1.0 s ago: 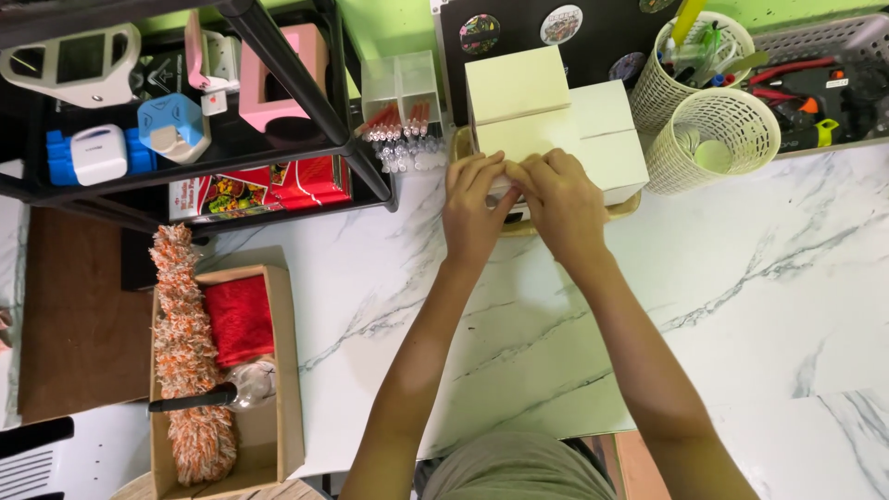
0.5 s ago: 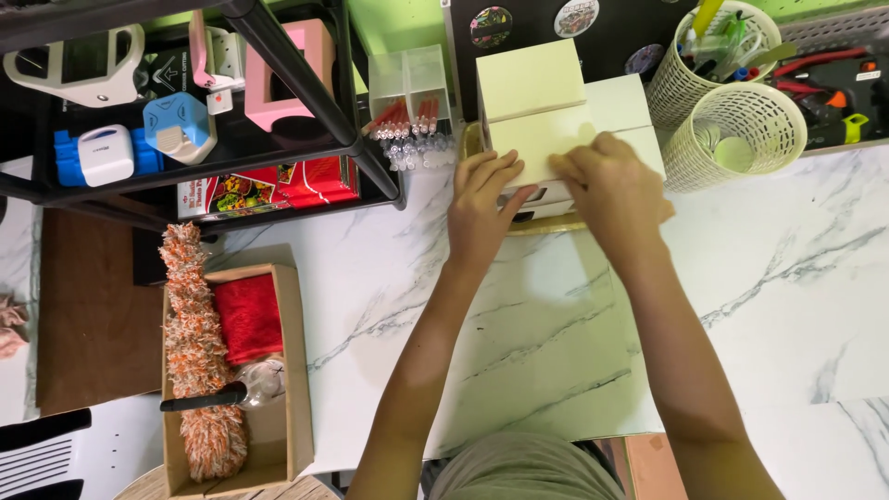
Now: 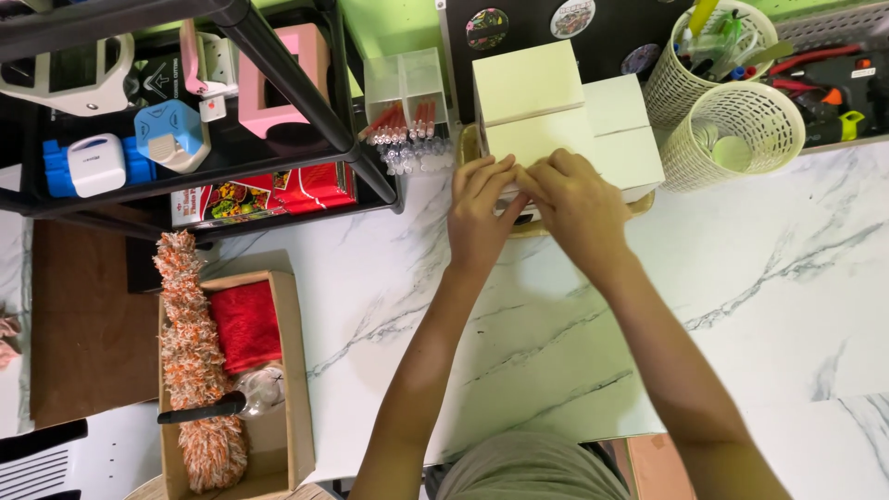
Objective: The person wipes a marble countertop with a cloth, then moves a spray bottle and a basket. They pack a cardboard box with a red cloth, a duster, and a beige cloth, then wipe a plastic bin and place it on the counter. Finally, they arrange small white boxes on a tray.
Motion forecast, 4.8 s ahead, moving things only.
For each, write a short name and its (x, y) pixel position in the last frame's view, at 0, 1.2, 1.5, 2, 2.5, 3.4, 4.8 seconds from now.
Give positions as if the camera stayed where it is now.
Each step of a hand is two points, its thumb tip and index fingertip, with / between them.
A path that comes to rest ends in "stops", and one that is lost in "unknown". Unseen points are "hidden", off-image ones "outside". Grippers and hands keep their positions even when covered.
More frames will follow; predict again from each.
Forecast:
beige cloth: (622, 214) (682, 116) (626, 85) (678, 52) (628, 58) (601, 61) (595, 70)
left hand: (524, 191)/(516, 167) (515, 166)/(502, 145) (508, 128)/(481, 95) (513, 125)/(487, 94) (515, 128)/(487, 95) (504, 130)/(476, 96) (499, 126)/(469, 91)
right hand: (525, 180)/(525, 176) (567, 92)/(564, 92) (523, 100)/(521, 97) (561, 95)/(563, 96) (528, 104)/(523, 101) (511, 108)/(512, 104) (497, 60)/(501, 59)

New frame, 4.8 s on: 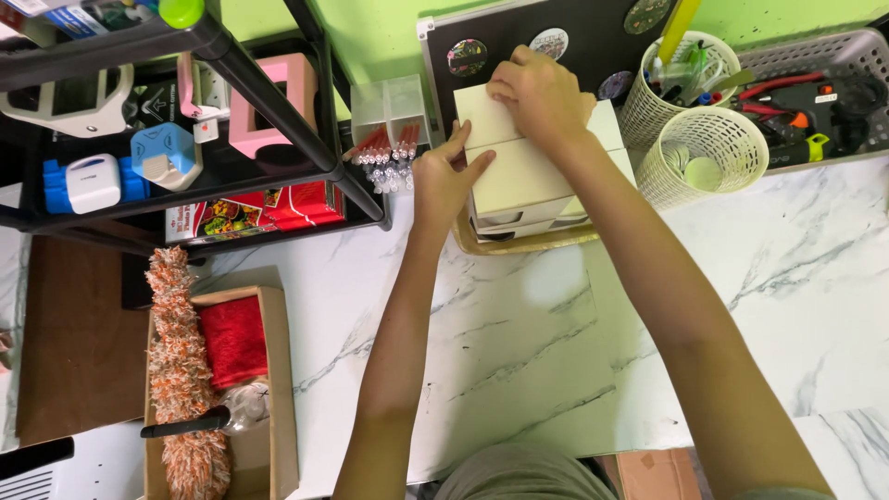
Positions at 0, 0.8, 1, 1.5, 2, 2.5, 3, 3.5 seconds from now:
beige cloth: (585, 106) (551, 100) (601, 75) (519, 172) (435, 326) (395, 394) (236, 450) (218, 425)
left hand: (492, 156)/(464, 122) (487, 153)/(418, 107) (482, 156)/(446, 116) (472, 175)/(457, 154) (435, 336)/(426, 315) (382, 415)/(373, 401) (201, 480)/(198, 470) (166, 456)/(141, 446)
right hand: (491, 93)/(495, 92) (470, 134)/(466, 131) (513, 98)/(512, 92) (502, 179)/(500, 161) (435, 363)/(413, 309) (411, 400)/(396, 369) (217, 419)/(221, 404) (194, 390)/(197, 363)

